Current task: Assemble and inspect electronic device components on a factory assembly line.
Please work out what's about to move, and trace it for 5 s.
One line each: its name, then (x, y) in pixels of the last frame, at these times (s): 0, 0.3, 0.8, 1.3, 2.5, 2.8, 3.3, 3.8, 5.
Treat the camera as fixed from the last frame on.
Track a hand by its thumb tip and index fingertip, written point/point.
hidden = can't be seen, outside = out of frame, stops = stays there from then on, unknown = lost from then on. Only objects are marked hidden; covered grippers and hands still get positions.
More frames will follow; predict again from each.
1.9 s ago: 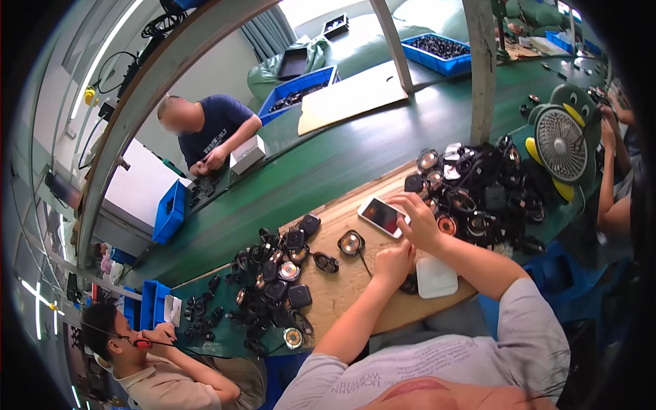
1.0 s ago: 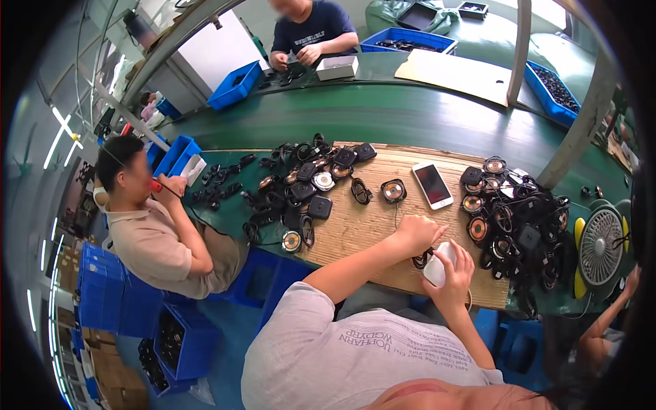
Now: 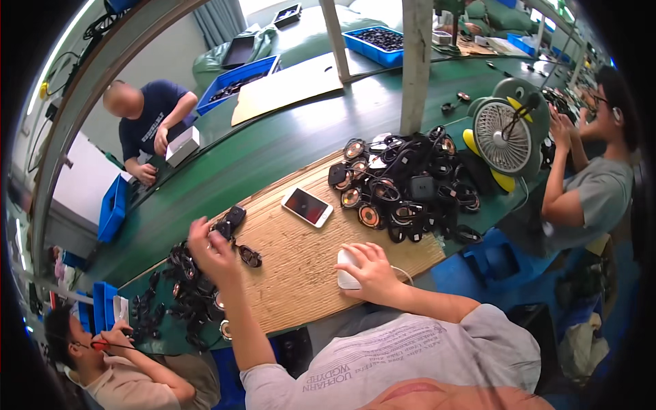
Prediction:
white USB power hub: (353, 270) (355, 268) (355, 268) (355, 268) (355, 268) (355, 268) (353, 248) (348, 253) (379, 235)
wireless charger with black cable: hidden hidden (345, 153) (271, 223) (262, 237) (266, 237) (278, 236) (289, 240) (253, 252)
left hand: (216, 234)/(211, 223) (307, 229)/(310, 221) (293, 226)/(293, 216) (311, 229)/(314, 222) (287, 218)/(302, 220) (304, 225)/(312, 226) (322, 252)/(322, 250) (330, 262)/(328, 258) (255, 214)/(279, 209)
right hand: (348, 287)/(342, 266) (374, 223)/(369, 213) (376, 147)/(376, 149) (290, 209)/(290, 209) (326, 225)/(328, 223) (324, 226)/(317, 219) (361, 265)/(352, 239) (359, 270)/(344, 248) (376, 259)/(393, 223)

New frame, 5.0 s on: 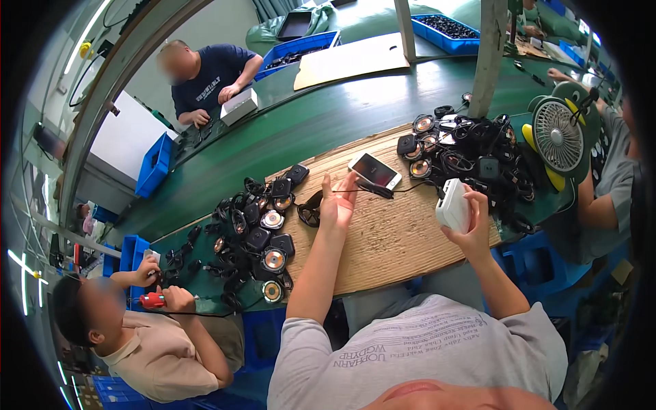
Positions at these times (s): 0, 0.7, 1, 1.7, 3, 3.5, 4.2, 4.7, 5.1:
white smartphone: (375, 171) (369, 172) (370, 167) (366, 151) (353, 176) stops
white USB power hub: (453, 206) (399, 245) stops
wireless charger with black cable: (311, 212) (307, 172) (300, 174) (316, 164) hidden hidden hidden hidden hidden
left hand: (320, 172)/(343, 172) (314, 173)/(324, 172) (285, 181)/(310, 170) (322, 178)/(322, 168) (356, 188)/(358, 183) (358, 189)/(360, 184) (356, 186)/(358, 183) (355, 187)/(355, 180) (354, 185)/(354, 178)
right hand: (443, 232)/(465, 197) (374, 190)/(371, 168) (381, 185)/(379, 168) (368, 191)/(377, 162) (369, 205)/(361, 167) (371, 204)/(362, 167) (368, 202)/(361, 166) stops

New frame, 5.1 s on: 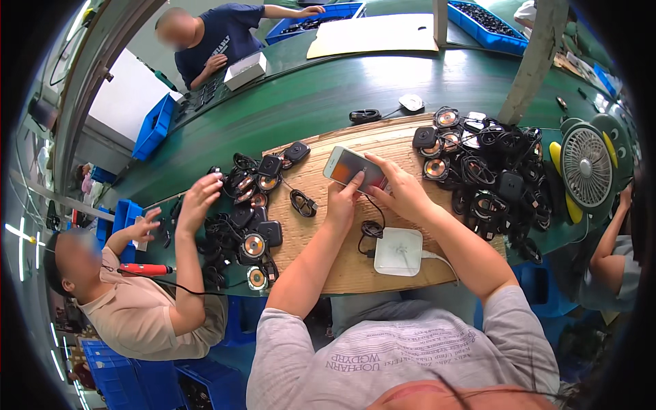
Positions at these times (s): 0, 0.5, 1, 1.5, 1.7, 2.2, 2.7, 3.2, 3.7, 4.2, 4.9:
white smartphone: (357, 172) (356, 173) (356, 170) (354, 175) (354, 175) (355, 175) (360, 176) (364, 175) (381, 184) (372, 179) (384, 195)
wireless charger with black cable: (411, 102) (411, 102) (411, 102) (411, 102) (411, 102) (411, 102) (411, 102) (411, 102) (318, 107) (427, 201) (427, 201)
left hand: (359, 176)/(360, 167) (357, 175)/(358, 167) (359, 178)/(358, 169) (364, 182)/(361, 166) (363, 182)/(359, 166) (364, 181)/(361, 167) (351, 172)/(350, 166) (351, 170)/(354, 162) (368, 176)/(373, 163) (366, 171)/(366, 167) (363, 254)/(361, 249)
right hand: (372, 192)/(369, 156) (375, 193)/(369, 155) (385, 193)/(370, 152) (381, 197)/(365, 154) (378, 196)/(364, 155) (377, 196)/(366, 155) (383, 194)/(369, 157) (356, 122)/(348, 104) (335, 118)/(332, 94) (385, 191)/(389, 188) (401, 203)/(401, 172)

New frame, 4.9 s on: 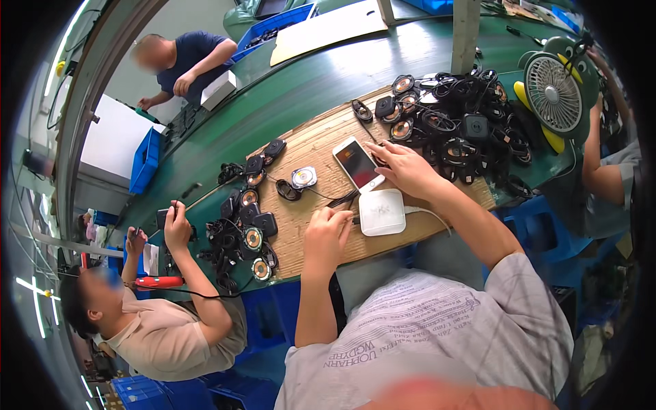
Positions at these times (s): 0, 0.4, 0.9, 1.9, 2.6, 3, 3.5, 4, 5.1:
white smartphone: (358, 165) (358, 166) (358, 166) (358, 166) (356, 166) (320, 167) (306, 165) stops
white USB power hub: (381, 212) (381, 212) (389, 215) (412, 202) stops
wireless charger with black cable: (303, 178) (303, 178) (303, 177) (256, 205) (212, 199) (212, 199) (212, 199) hidden hidden
wireless charger with black cable: (387, 153) (387, 153) (387, 153) (387, 153) (387, 153) (387, 153) (396, 160) hidden (371, 176)
left hand: (351, 223)/(348, 219) (353, 231)/(346, 229) (339, 239)/(333, 237) (215, 213)/(205, 195) (383, 183)/(375, 166) (355, 177)/(349, 159) (349, 169)/(345, 153) (342, 154)/(339, 138) (359, 167)/(347, 155)
right hand: (377, 170)/(370, 142) (392, 181)/(382, 152) (391, 245)/(378, 212) (415, 223)/(409, 189) (412, 224)/(405, 191) (401, 214)/(388, 181) (360, 130)/(352, 105) (349, 157)/(344, 138) (369, 160)/(372, 162)

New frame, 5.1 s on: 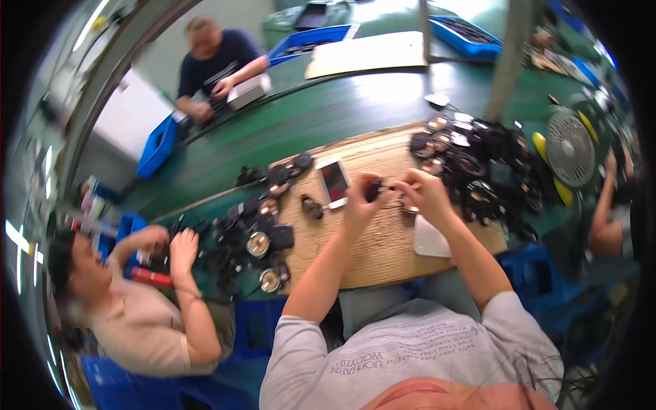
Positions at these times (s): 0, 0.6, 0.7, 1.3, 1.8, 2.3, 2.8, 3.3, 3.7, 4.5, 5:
white smartphone: (334, 182) (334, 182) (334, 182) (334, 182) (334, 182) (334, 182) (334, 176) (352, 152) (332, 179) stops
white USB power hub: (434, 236) (433, 234) (434, 227) (438, 228) (438, 225) (434, 221) (446, 215) stops
wireless charger with black cable: (410, 205) (343, 244) (344, 245) (345, 246) (372, 265) (369, 251) (345, 218) (335, 194) hidden hidden hidden
left hand: (389, 194)/(380, 181) (389, 205)/(382, 189) (398, 216)/(392, 202) (409, 224)/(401, 210) (415, 230)/(407, 202) (370, 270)/(358, 235) (320, 226)/(330, 214) (309, 189)/(322, 181) (326, 175)/(340, 166) (333, 180)/(339, 172) (331, 180)/(337, 172)
right hand: (400, 189)/(402, 191) (432, 253)/(428, 218) (432, 248)/(431, 214) (429, 245)/(434, 220) (428, 249)/(433, 219) (423, 221)/(426, 192) (328, 189)/(331, 162) (354, 181)/(356, 153) (339, 199)/(335, 162) (349, 206)/(349, 163) (348, 207)/(348, 163)

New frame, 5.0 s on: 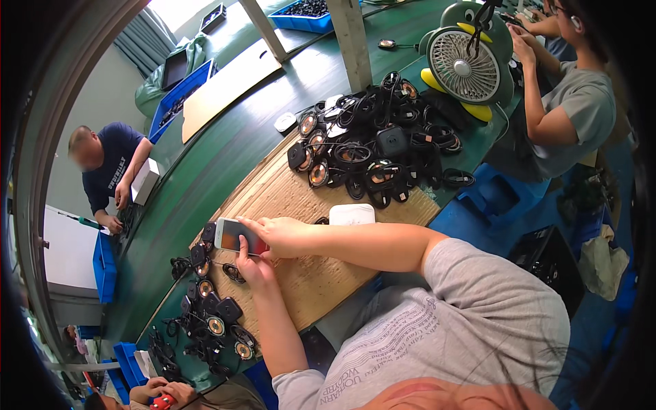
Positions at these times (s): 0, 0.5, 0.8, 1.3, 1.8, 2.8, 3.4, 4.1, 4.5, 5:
left hand: (239, 238)/(242, 226) (242, 237)/(246, 226) (242, 234)/(246, 222) (246, 233)/(246, 222) (248, 234)/(247, 223) (253, 234)/(246, 224) (246, 233)/(246, 223) unknown
right hand: (266, 255)/(243, 217) (268, 254)/(243, 217) (269, 252)/(245, 216) (273, 251)/(247, 215) (274, 250)/(249, 215) (279, 247)/(251, 214) (283, 248)/(251, 219) (282, 250)/(245, 220) (285, 250)/(247, 217) (277, 242)/(239, 210)

